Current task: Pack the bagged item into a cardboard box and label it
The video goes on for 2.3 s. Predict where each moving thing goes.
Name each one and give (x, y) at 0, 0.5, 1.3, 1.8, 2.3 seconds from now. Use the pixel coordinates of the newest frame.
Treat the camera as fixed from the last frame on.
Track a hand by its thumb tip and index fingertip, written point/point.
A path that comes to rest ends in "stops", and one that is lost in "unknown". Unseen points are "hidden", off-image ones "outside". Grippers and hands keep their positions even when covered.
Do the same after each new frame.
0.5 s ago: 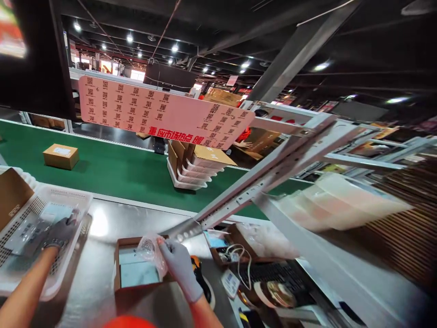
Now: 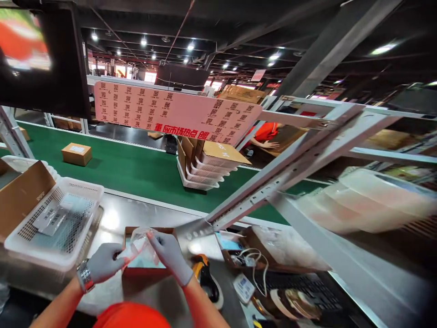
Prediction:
clear plastic bagged item: (140, 246) (149, 250) (169, 248) (168, 252) hidden
left hand: (128, 260)/(121, 266) (143, 256)/(138, 265) (168, 252)/(167, 256) (126, 256)/(126, 244) (143, 268)/(131, 246)
right hand: (148, 233)/(156, 249) (140, 274)/(134, 282) (178, 260)/(180, 267) (182, 247)/(177, 239) (155, 253)/(158, 240)

